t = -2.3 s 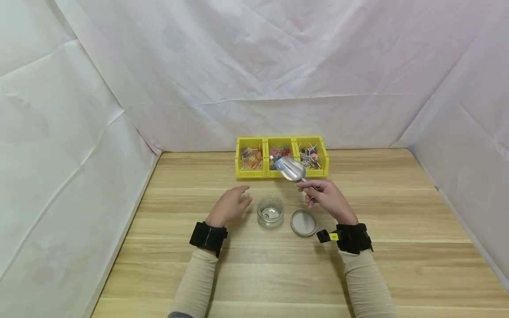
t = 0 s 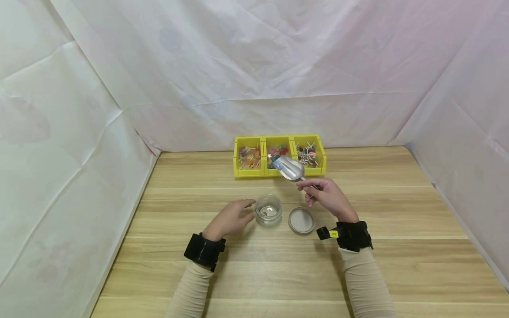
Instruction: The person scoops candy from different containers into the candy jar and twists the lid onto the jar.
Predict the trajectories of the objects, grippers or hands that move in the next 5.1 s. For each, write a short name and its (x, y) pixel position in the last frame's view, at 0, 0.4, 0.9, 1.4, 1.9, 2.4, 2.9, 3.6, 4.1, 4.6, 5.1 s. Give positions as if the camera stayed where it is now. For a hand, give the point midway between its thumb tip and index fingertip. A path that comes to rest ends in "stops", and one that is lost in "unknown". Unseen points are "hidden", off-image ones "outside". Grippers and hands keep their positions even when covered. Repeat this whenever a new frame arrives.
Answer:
metal scoop: (292, 170) (291, 170) (293, 171) (293, 173) (291, 176) (294, 176) (296, 176) (295, 180) (293, 183) stops
blue wrapped candy: (278, 164) (277, 165) (279, 166) (279, 168) (277, 172) (280, 172) (282, 172) (280, 177) (278, 181) (276, 182) (275, 184)
left hand: (256, 210) (257, 209) (260, 210) (264, 210) stops
right hand: (301, 188) (300, 189) (303, 190) (305, 192) (305, 194) (309, 194) (312, 194) (311, 198) (311, 200) stops

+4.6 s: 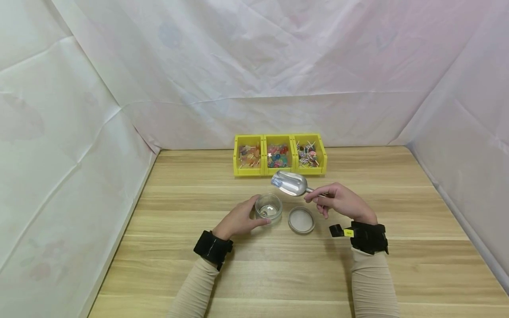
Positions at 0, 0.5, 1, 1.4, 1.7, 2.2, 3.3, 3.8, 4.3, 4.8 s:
metal scoop: (293, 184) (291, 185) (290, 187) (291, 191) stops
blue wrapped candy: (277, 182) (275, 183) (273, 185) (275, 190) (276, 193) stops
right hand: (311, 201) (310, 202) (308, 204) (310, 207) (311, 210) stops

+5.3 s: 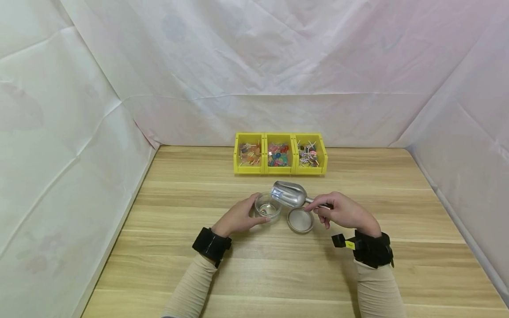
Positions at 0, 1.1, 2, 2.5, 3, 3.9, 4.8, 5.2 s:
blue wrapped candy: (277, 193) (270, 194) (263, 206) stops

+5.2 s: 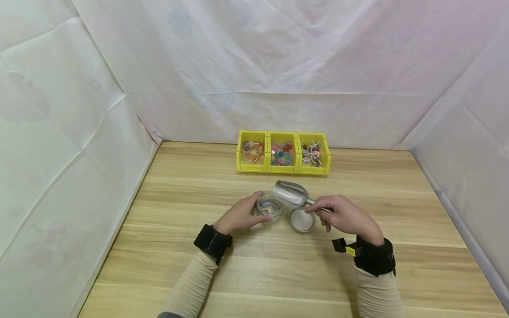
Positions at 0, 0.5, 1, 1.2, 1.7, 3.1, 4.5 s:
metal scoop: (293, 194) (293, 194) (293, 194) (293, 194) (292, 195) (287, 184) (277, 163)
left hand: (269, 206) (268, 206) (266, 206) (264, 204) (260, 203) (252, 196) (258, 193)
right hand: (312, 215) (312, 215) (312, 215) (310, 215) (310, 215) (304, 203) (285, 184)

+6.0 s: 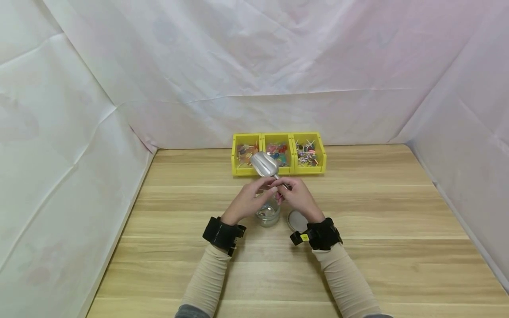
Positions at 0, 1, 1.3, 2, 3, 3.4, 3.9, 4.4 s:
metal scoop: (266, 165) (263, 164) (263, 163) (250, 159) (247, 157) (248, 160) stops
left hand: (278, 185) (277, 180) (275, 178) (266, 176) (251, 175) (249, 177) stops
right hand: (272, 188) (265, 192) (263, 192) (257, 195) (272, 186) (281, 181) stops

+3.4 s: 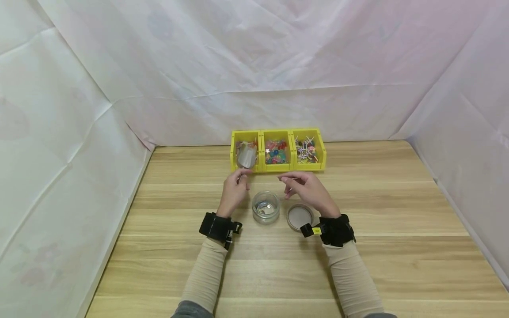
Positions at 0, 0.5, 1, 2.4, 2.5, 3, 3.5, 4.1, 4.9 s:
left hand: (248, 174) (248, 176) (247, 176) (247, 168) (247, 168) (248, 165) (249, 163) stops

